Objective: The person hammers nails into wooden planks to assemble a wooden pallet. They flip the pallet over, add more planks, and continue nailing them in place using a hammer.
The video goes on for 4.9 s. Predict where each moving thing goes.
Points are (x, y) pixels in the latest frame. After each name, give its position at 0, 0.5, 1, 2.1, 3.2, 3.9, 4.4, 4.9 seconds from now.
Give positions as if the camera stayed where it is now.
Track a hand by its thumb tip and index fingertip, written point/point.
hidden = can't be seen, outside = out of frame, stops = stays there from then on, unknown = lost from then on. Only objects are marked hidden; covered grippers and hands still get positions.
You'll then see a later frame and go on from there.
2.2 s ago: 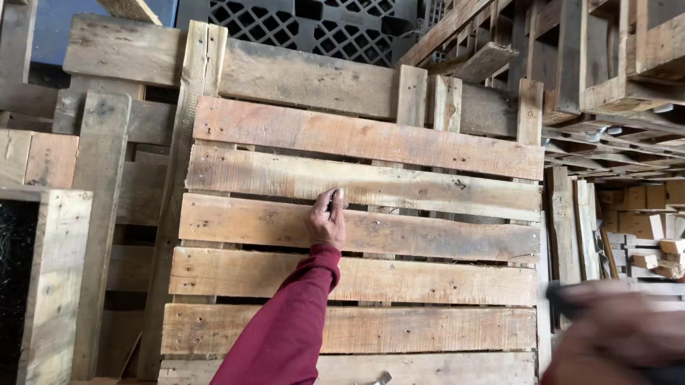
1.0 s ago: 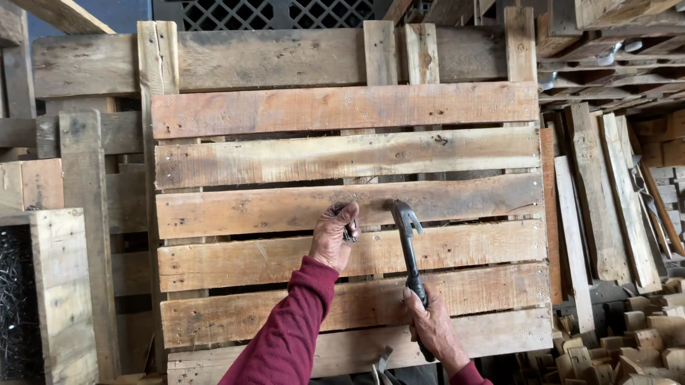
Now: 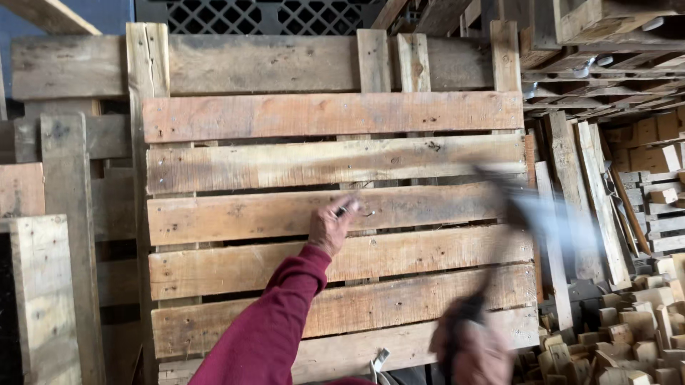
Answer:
claw hammer with black grip: (495, 262) (568, 299) (652, 313) (442, 260) (493, 270) (520, 361) (441, 299) (413, 274)
handful of dark nails: (342, 211) (329, 194) (331, 195) (318, 237) (336, 223) (318, 223) (316, 219) (291, 223)
left hand: (361, 203)/(362, 191) (336, 180)/(334, 175) (337, 180)/(337, 172) (333, 230)/(336, 231) (348, 218)/(353, 215) (331, 208)/(334, 216) (318, 203)/(327, 214) (287, 204)/(298, 196)
right hand: (455, 320)/(446, 306) (502, 314)/(491, 313) (589, 311)/(556, 296) (419, 309)/(423, 299) (466, 321)/(453, 311) (467, 334)/(455, 332) (428, 324)/(421, 320) (413, 313)/(431, 310)

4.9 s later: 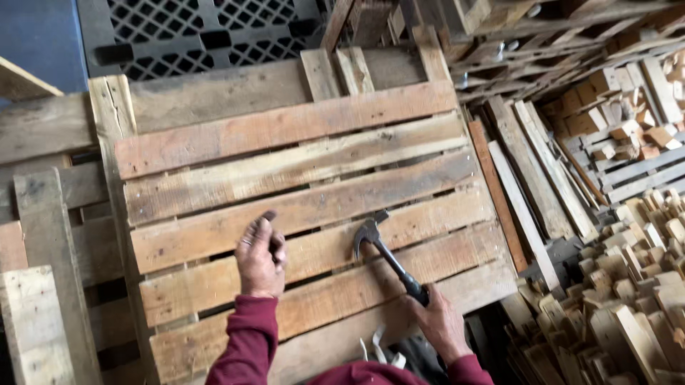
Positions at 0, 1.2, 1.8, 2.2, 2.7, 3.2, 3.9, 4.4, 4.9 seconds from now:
claw hammer with black grip: (394, 265) (379, 267) (392, 269) (390, 288) (380, 298) (383, 284) (562, 282) (546, 326) (412, 293)
handful of dark nails: (270, 237) (317, 298) (272, 245) (301, 268) (311, 258) (314, 253) (281, 232) (282, 232) (299, 256)
left hand: (262, 221)/(271, 213) (307, 275)/(311, 276) (273, 226)/(279, 235) (306, 252)/(310, 251) (332, 251)/(331, 245) (335, 246)/(336, 239) (289, 217)/(284, 221) (287, 220)/(284, 219) (291, 232)/(300, 231)
right hand: (402, 299)/(418, 294) (399, 292)/(399, 305) (400, 298)/(400, 312) (391, 321)/(389, 323) (382, 328)/(386, 335) (400, 322)/(396, 324) (556, 303)/(520, 292) (521, 307)/(485, 286) (401, 322)/(399, 324)

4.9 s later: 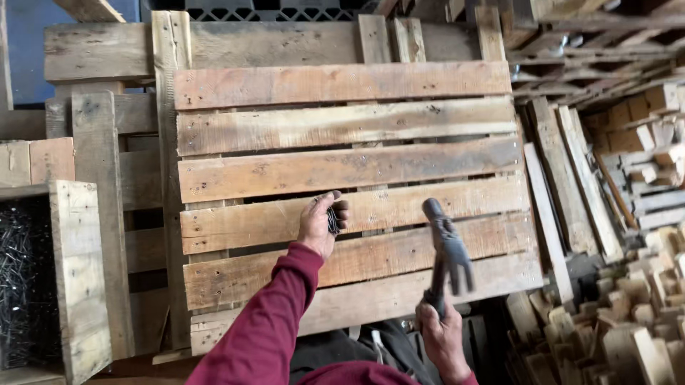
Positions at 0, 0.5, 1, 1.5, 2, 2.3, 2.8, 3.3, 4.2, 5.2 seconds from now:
claw hammer with black grip: (440, 273) (425, 296) (410, 299) (405, 293) (485, 309) (620, 330) (623, 337) (435, 296) (446, 310) outside
handful of dark nails: (333, 219) (344, 259) (340, 246) (348, 242) (327, 232) (329, 228) (331, 225) (320, 233) (360, 259) (341, 231)
left hand: (328, 193)/(336, 195) (345, 240)/(350, 235) (354, 239)/(354, 240) (371, 242)/(371, 236) (336, 219)/(333, 223) (339, 222)/(333, 224) (338, 221)/(333, 222) (326, 220)/(327, 224) (383, 261)/(380, 255) (349, 221)/(353, 219)
right hand: (426, 299)/(422, 302) (415, 323)/(414, 332) (410, 333)/(412, 342) (411, 330)/(413, 339) (451, 325)/(445, 327) (561, 324)/(528, 323) (598, 339)/(555, 323) (420, 327)/(420, 328) (439, 343)/(436, 352) (516, 372)/(492, 367)

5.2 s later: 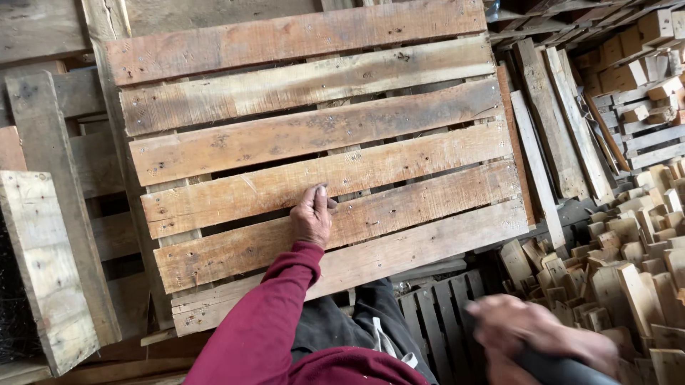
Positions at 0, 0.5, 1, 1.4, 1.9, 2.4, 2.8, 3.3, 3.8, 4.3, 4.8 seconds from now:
claw hammer with black grip: (567, 372) (616, 366) (559, 366) (433, 286) (425, 271) (435, 277) (418, 297) (407, 302) (431, 304) (609, 382) (682, 351)
handful of dark nails: (319, 203) (322, 204) (324, 202) (338, 223) (339, 240) (335, 254) (333, 244) (340, 252) (344, 243) (313, 237) (305, 228)
left hand: (326, 192)/(331, 190) (329, 190)/(331, 199) (331, 189)/(334, 201) (325, 194)/(342, 207) (334, 225)/(344, 216) (327, 235)/(329, 235) (357, 242)/(355, 243) (342, 238)/(350, 241) (364, 238)/(362, 230) (321, 223)/(320, 217) (307, 215)/(308, 214)
right hand: (495, 323)/(472, 321) (499, 309)/(489, 316) (476, 297)/(465, 293) (416, 314)/(408, 322) (417, 299)/(409, 306) (425, 306)/(417, 307) (416, 327)/(410, 329) (409, 335)/(404, 347) (424, 342)/(418, 342) (510, 359)/(485, 337) (584, 320)/(557, 301)

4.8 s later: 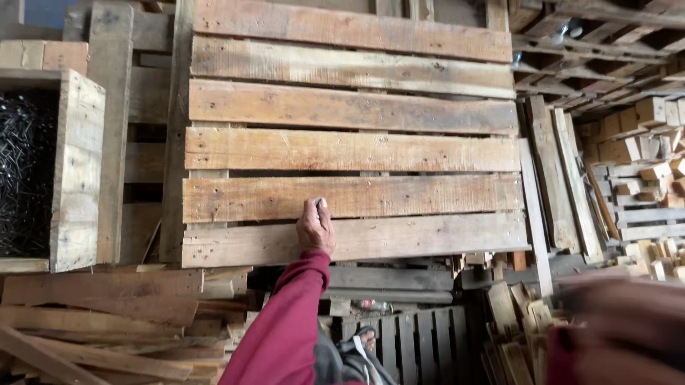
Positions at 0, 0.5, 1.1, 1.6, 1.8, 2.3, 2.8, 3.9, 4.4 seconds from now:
claw hammer with black grip: (653, 348) (490, 283) (421, 285) (308, 210) (182, 191) (27, 109) (21, 104) stops
wooden pallet with six slats and block feet: (355, 130) (355, 130) (355, 130) (355, 130) (355, 130) (355, 130) (355, 130) (374, 151) (372, 94)
handful of dark nails: (318, 211) (316, 210) (319, 211) (208, 202) (16, 218) hidden hidden hidden hidden
left hand: (323, 197)/(323, 199) (322, 195)/(322, 197) (324, 195)/(323, 195) (192, 184)/(204, 193) (2, 200)/(8, 204) unknown
right hand: (570, 314)/(546, 300) (467, 325)/(457, 325) (395, 294)/(397, 292) (280, 232)/(292, 222) (208, 221)/(213, 201) (74, 117)/(42, 91) (430, 242)/(429, 227) (514, 242)/(506, 237) (448, 137)/(439, 137)

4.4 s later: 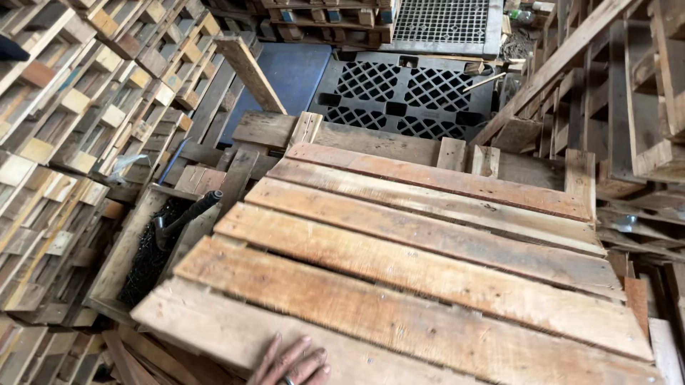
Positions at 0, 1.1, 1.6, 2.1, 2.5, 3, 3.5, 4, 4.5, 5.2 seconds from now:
claw hammer with black grip: (182, 220) (182, 220) (182, 220) (182, 220) (182, 220) (183, 220) (293, 279) (369, 341) (308, 253) (347, 249)
wooden pallet with six slats and block feet: (412, 251) (420, 226) (383, 255) (359, 234) (364, 240) (357, 232) stops
left hand: (322, 378)/(328, 362) (358, 245)/(335, 204) (312, 218)/(287, 188) (300, 200)/(279, 168) (281, 309)/(278, 297) (188, 192)/(212, 198) (271, 304)/(274, 310) (283, 183)/(282, 186) (276, 184)/(277, 185) (276, 187)/(276, 185)
right hand: (500, 307)/(497, 300) outside unknown

